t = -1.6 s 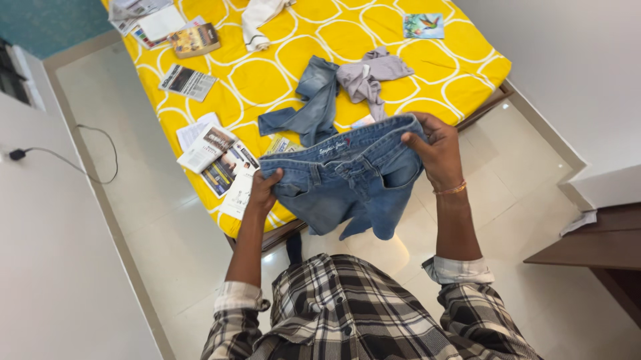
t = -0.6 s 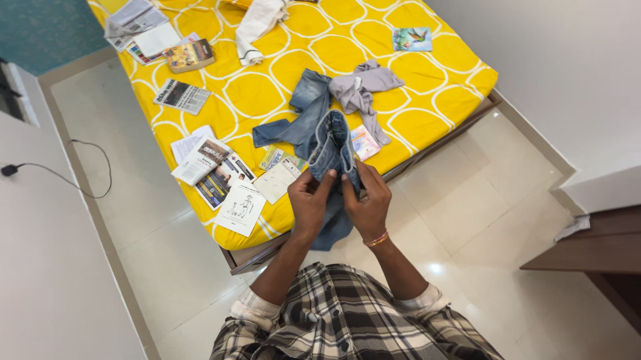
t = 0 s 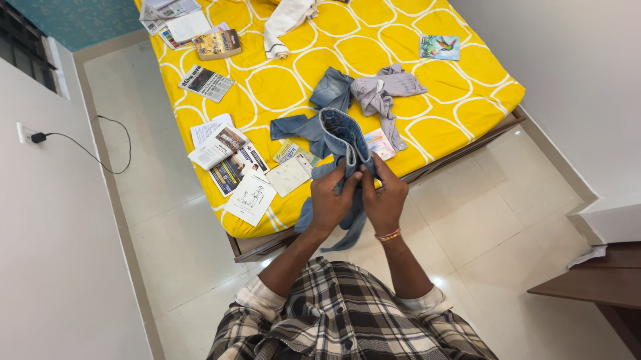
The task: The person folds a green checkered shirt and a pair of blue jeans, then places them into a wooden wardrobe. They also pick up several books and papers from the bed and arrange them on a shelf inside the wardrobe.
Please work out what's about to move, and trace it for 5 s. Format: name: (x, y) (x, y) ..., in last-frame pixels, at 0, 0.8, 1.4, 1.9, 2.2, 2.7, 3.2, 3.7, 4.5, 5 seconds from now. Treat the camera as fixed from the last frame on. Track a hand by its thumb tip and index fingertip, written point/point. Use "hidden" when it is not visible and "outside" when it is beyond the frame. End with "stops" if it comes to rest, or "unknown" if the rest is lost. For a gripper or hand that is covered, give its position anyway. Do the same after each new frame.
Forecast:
light blue jeans: (343, 160) (367, 164) (360, 179) (385, 181) (417, 216) (425, 243) (428, 271) (417, 294) (413, 358) outside
left hand: (361, 173)/(351, 159) (341, 164)/(343, 140) (326, 154)/(328, 128) (330, 143)/(344, 137) (360, 180)/(381, 178) (394, 244)/(411, 214) (396, 263)/(403, 242) (376, 270)/(383, 257) (371, 351)/(383, 305) outside/(449, 316)
right hand: (365, 168)/(372, 152) (388, 184)/(405, 151) (400, 198)/(405, 190) (436, 206)/(439, 196) (459, 206)/(459, 196) (452, 271)/(478, 239) (465, 293)/(478, 282) (452, 334)/(463, 338) outside outside

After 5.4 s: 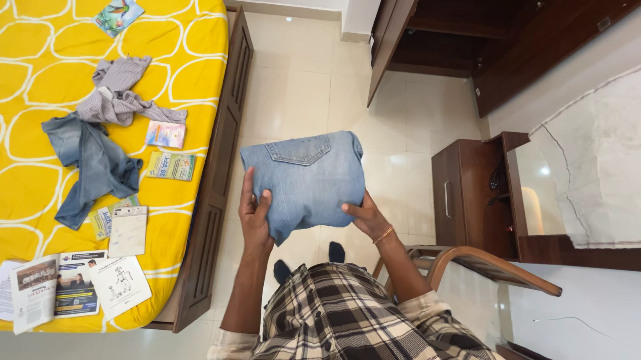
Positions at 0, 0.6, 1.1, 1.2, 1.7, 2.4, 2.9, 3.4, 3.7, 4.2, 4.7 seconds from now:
light blue jeans: (304, 182) (311, 193) (315, 198) (315, 197) (323, 200) (287, 215) (288, 197) (284, 208) (280, 211) (278, 187) (272, 212)
left hand: (270, 192)/(252, 169) (294, 220)/(270, 183) (281, 207)/(275, 191) (279, 207)/(271, 192) (302, 228)/(283, 185) (284, 213)/(273, 193) (280, 214)/(271, 194) (267, 221)/(263, 206) (251, 224)/(253, 215) (263, 225)/(266, 206) (251, 229)/(258, 209)
right hand: (343, 206)/(344, 173) (339, 218)/(345, 165) (340, 212)/(337, 187) (339, 210)/(336, 190) (336, 206)/(324, 188) (329, 199)/(327, 186) (333, 191)/(304, 203) (328, 192)/(291, 198) (309, 212)/(298, 206) (297, 225)/(273, 199) (298, 205)/(294, 178)

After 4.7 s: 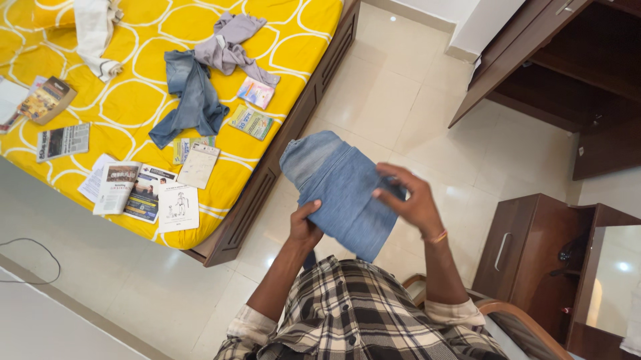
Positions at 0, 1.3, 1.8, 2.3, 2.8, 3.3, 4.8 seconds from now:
light blue jeans: (343, 194) (352, 214) (347, 194) (353, 194) (355, 198) (346, 177) (355, 167)
left hand: (317, 202)/(326, 187) (300, 205)/(328, 199) (316, 206)/(318, 180) (306, 214)/(319, 192) (292, 202)/(308, 171) (316, 195)/(281, 157) (308, 174)/(283, 143)
right hand: (373, 196)/(377, 170) (421, 197)/(384, 195) (438, 189)/(389, 184) (395, 202)/(396, 175) (396, 192)/(386, 172) (400, 194)/(398, 152) (398, 179)/(408, 134)

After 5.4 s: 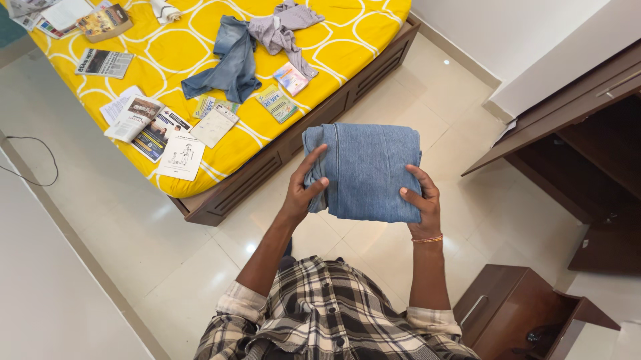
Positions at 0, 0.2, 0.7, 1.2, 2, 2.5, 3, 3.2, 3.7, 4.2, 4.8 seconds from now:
light blue jeans: (363, 172) (365, 174) (362, 165) (365, 140) (437, 140) (545, 169) (636, 192) outside outside outside outside
left hand: (326, 183)/(324, 150) (333, 190)/(327, 153) (332, 178)/(328, 145) (335, 154)/(331, 119) (409, 153)/(407, 114) (517, 178)/(519, 141) (605, 191)/(622, 157) (639, 184)/outside outside outside outside
right hand: (402, 193)/(407, 169) (405, 194)/(409, 170) (400, 183)/(404, 162) (402, 159)/(407, 138) (470, 166)/(477, 147) (577, 201)/(585, 184) outside outside outside outside outside

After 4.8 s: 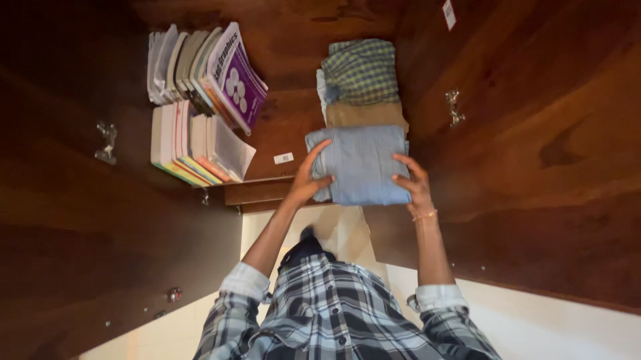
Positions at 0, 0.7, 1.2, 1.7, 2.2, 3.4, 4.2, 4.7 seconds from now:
light blue jeans: (359, 165) (361, 115) (358, 114) (359, 120) (359, 120) hidden hidden hidden
left hand: (334, 181)/(331, 142) (341, 124)/(340, 97) (354, 132)/(357, 108) (298, 150)/(298, 133) (218, 248)/(230, 209) outside outside outside
right hand: (393, 180)/(394, 158) (391, 125)/(391, 108) (362, 127)/(367, 108) (378, 138)/(375, 125) (368, 164)/(349, 151) outside outside outside

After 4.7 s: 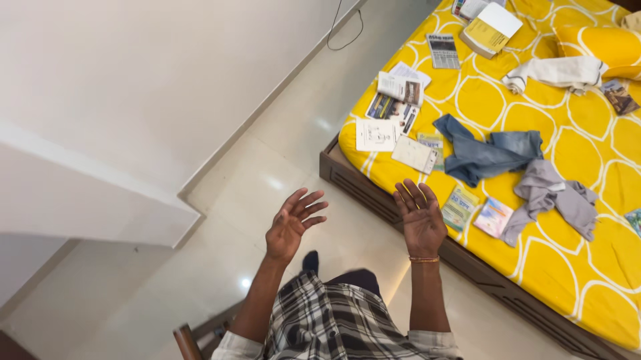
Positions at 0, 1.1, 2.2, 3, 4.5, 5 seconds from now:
white coverless book: (473, 9) (473, 9) (473, 9) (473, 9) (472, 8) outside
left hand: (282, 208)/(304, 186) outside outside outside outside outside
right hand: (438, 202)/(422, 184) outside outside outside outside outside

